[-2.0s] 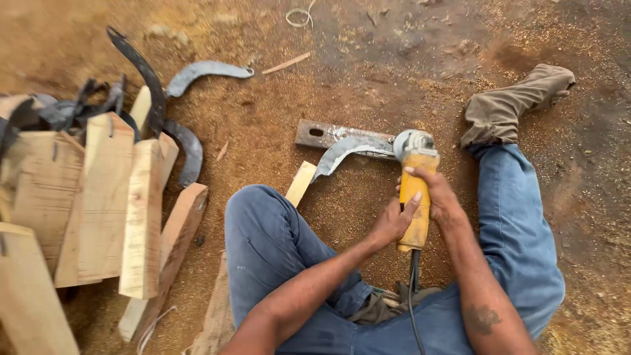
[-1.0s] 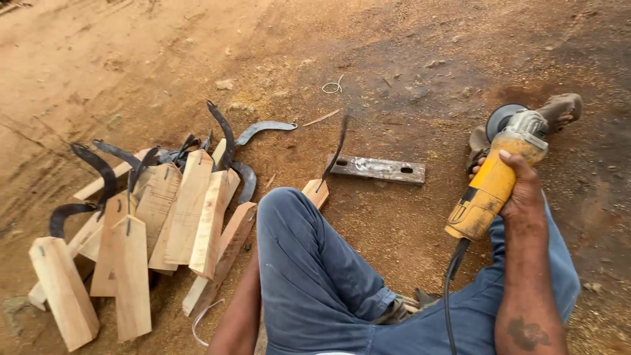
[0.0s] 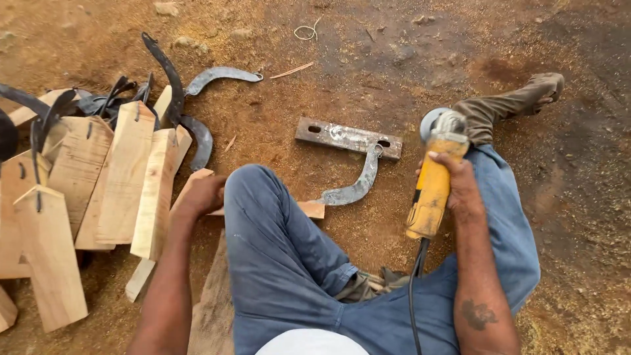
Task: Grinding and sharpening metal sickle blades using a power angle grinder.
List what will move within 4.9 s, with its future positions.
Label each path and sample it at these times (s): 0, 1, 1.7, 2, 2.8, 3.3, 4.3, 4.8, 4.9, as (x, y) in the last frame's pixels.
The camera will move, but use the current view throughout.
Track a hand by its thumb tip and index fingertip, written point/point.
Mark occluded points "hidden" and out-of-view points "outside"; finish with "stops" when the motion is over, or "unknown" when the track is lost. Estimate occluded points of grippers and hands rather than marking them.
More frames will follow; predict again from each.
yellow angle grinder: (436, 176) (400, 182) (399, 189) (402, 192) (390, 208) (394, 212) (381, 222) (385, 220) (390, 220)
left hand: (234, 184)/(233, 176) (402, 192)/(408, 201) (403, 200)/(408, 216) (405, 204)/(411, 222) (395, 216)/(404, 224) (392, 221)/(401, 229) (380, 230)/(394, 237) (382, 228)/(394, 239) (389, 228)/(400, 241)
right hand: (433, 153)/(428, 149) (386, 172)/(389, 174) (387, 179)/(389, 179) (388, 184)/(390, 185) (380, 200)/(384, 197) (378, 204)/(382, 205) (368, 217)/(372, 214) (368, 215)/(372, 214) (373, 211)/(375, 212)

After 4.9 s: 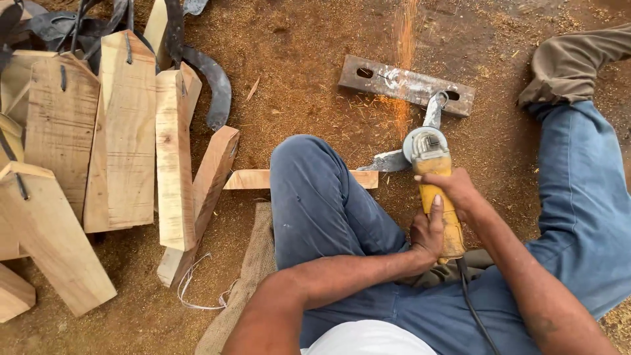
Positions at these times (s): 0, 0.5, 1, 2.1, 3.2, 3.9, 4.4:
yellow angle grinder: (436, 190) (430, 188) (437, 181) (444, 167) (448, 177) (451, 147) (447, 147)
left hand: (435, 200)/(441, 212) (433, 198)/(436, 209) (442, 192)/(444, 197) (454, 179)/(452, 178) (456, 186)/(456, 190) (448, 156)/(451, 169) (450, 150)/(452, 158)
right hand: (417, 180)/(416, 177) (414, 178)/(412, 173) (424, 172)/(421, 167) (433, 160)/(432, 155) (436, 165)/(436, 162) (439, 135)/(437, 136) (438, 130)/(437, 129)

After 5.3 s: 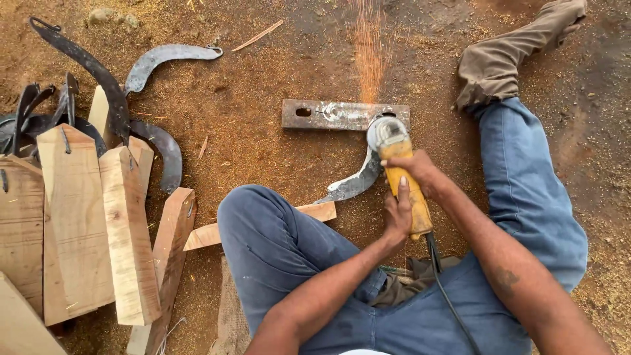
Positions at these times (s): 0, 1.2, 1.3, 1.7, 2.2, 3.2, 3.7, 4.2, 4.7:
yellow angle grinder: (400, 175) (400, 187) (395, 190) (396, 188) (423, 135) (465, 103) (466, 116) (468, 128) (445, 211)
sickle blade on wooden base: (324, 205) (324, 205) (324, 205) (324, 205) (324, 205) (312, 253) (316, 228) (306, 184) (306, 179)
left hand: (402, 185)/(410, 191) (403, 194)/(406, 199) (400, 197)/(402, 197) (400, 198)/(403, 198) (420, 143)/(425, 156) (211, 243)/(206, 220) (224, 188)/(220, 177) (233, 136)/(224, 156) (249, 138)/(214, 146)
right hand: (385, 167)/(386, 166) (384, 178)/(381, 173) (379, 183)/(377, 177) (380, 183)/(378, 178) (408, 123)/(407, 123) (458, 98)/(439, 108) unknown

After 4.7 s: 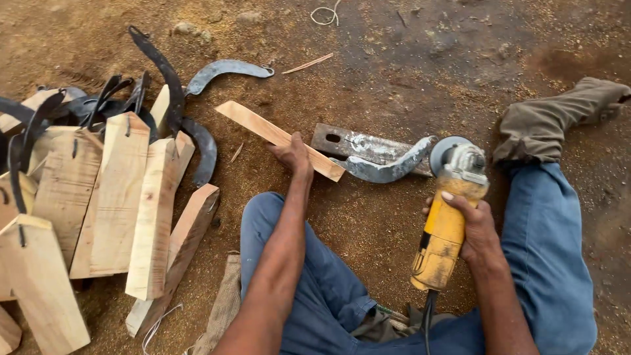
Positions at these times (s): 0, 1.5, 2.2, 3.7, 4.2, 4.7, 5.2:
yellow angle grinder: (450, 214) (381, 204) (368, 202) (402, 200) (387, 203) stops
left hand: (297, 135)/(268, 138) (295, 127)/(268, 120) stops
right hand: (447, 196)/(438, 191) (374, 185)/(372, 188) (363, 182)/(361, 183) (391, 186)/(394, 185) (379, 184)/(380, 186) stops

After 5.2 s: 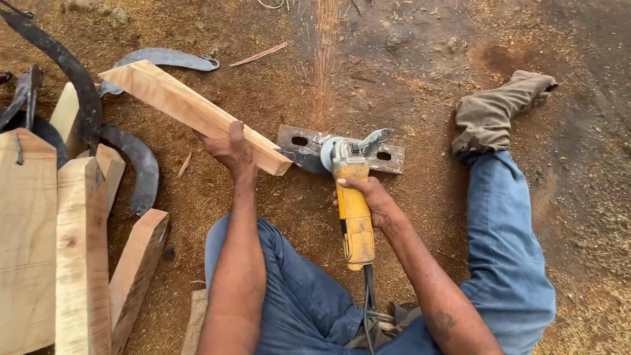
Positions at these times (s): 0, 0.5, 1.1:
yellow angle grinder: (352, 201) (394, 181) (440, 204)
sickle blade on wooden base: (282, 158) (284, 161) (322, 223)
left hand: (237, 125)/(193, 118) (242, 127)/(193, 118) (275, 216)/(302, 215)
right hand: (341, 182)/(339, 182) (387, 159)/(383, 161) (444, 179)/(427, 177)

